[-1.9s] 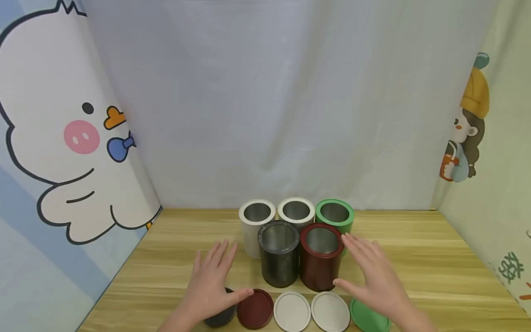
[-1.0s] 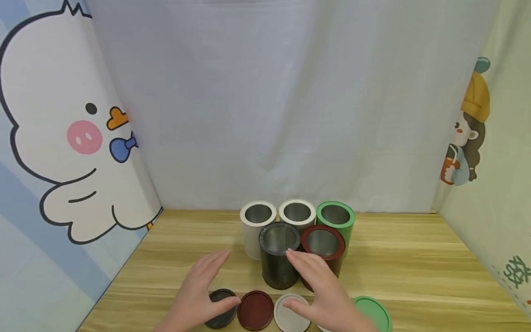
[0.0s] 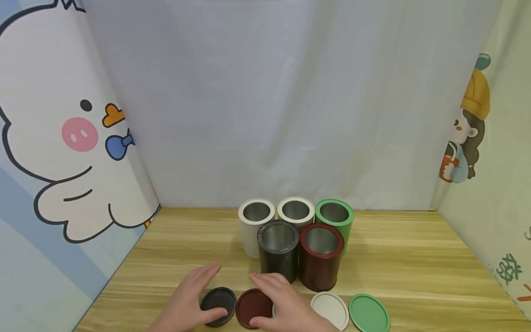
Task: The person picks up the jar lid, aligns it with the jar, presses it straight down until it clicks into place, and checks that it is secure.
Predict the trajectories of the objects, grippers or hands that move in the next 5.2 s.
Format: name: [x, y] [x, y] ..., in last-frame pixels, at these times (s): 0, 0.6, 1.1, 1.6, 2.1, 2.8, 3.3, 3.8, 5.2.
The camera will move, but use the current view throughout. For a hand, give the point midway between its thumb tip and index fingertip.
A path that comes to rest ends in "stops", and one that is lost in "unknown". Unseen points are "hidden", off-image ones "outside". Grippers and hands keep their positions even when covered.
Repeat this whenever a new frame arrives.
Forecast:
black jar lid: [218, 306] [218, 306] [218, 306] [218, 306] [218, 306] [217, 307] [216, 307] [217, 306] [220, 289]
left hand: [225, 278] [220, 283] [216, 287] [215, 294] [216, 296] [215, 297] [216, 297] [214, 296] [216, 279]
right hand: [247, 288] [237, 293] [232, 288] [226, 292] [223, 299] [223, 299] [223, 298] [223, 296] [227, 280]

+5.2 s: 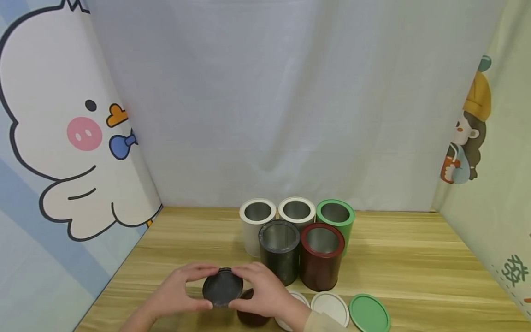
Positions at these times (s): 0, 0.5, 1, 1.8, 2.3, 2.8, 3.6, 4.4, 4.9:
black jar lid: [222, 287] [230, 272] [240, 263] [263, 246] [273, 236] [277, 234] stops
left hand: [218, 278] [223, 266] [231, 257] [250, 242] [260, 232] [265, 229] stops
right hand: [229, 278] [236, 265] [246, 257] [267, 241] [276, 232] [281, 230] unknown

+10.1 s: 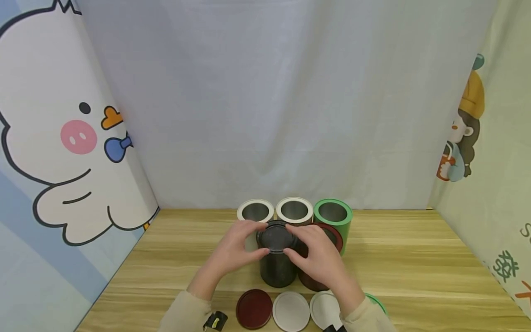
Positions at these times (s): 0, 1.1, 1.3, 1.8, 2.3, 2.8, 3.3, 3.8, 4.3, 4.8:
left hand: [265, 235] [259, 258] [259, 261] [259, 269] [254, 278] [253, 289] [248, 294] [245, 296] [246, 300] [246, 302]
right hand: [281, 234] [279, 260] [278, 264] [277, 270] [273, 283] [266, 293] [264, 298] [260, 300] stops

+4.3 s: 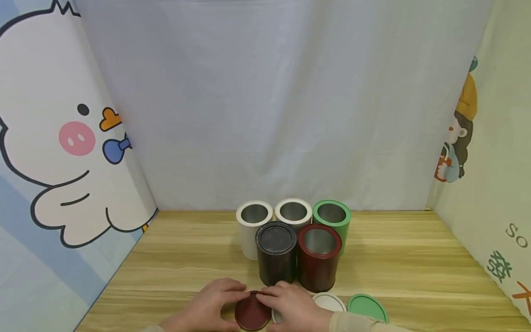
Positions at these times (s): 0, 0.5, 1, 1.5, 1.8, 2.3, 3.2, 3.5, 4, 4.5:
dark red jar lid: [252, 311] [252, 311] [252, 311] [253, 311] [253, 310] [253, 303] [255, 277] [262, 272] [274, 263] [291, 254]
left hand: [245, 301] [245, 303] [244, 303] [244, 301] [243, 301] [242, 295] [243, 271] [249, 265] [259, 257] [277, 249]
right hand: [257, 302] [256, 303] [256, 303] [257, 303] [258, 303] [258, 295] [261, 273] [266, 267] [277, 259] [293, 252]

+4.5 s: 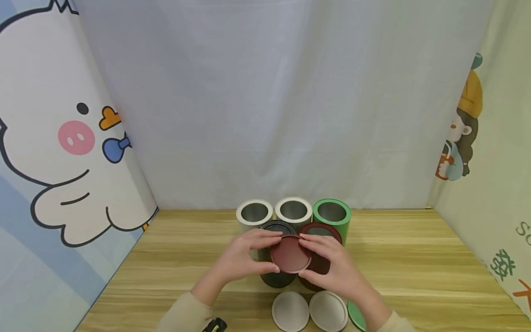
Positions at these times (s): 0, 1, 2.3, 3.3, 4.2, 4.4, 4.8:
dark red jar lid: [291, 254] [319, 239] stops
left hand: [277, 248] [303, 234] stops
right hand: [294, 251] [321, 237] stops

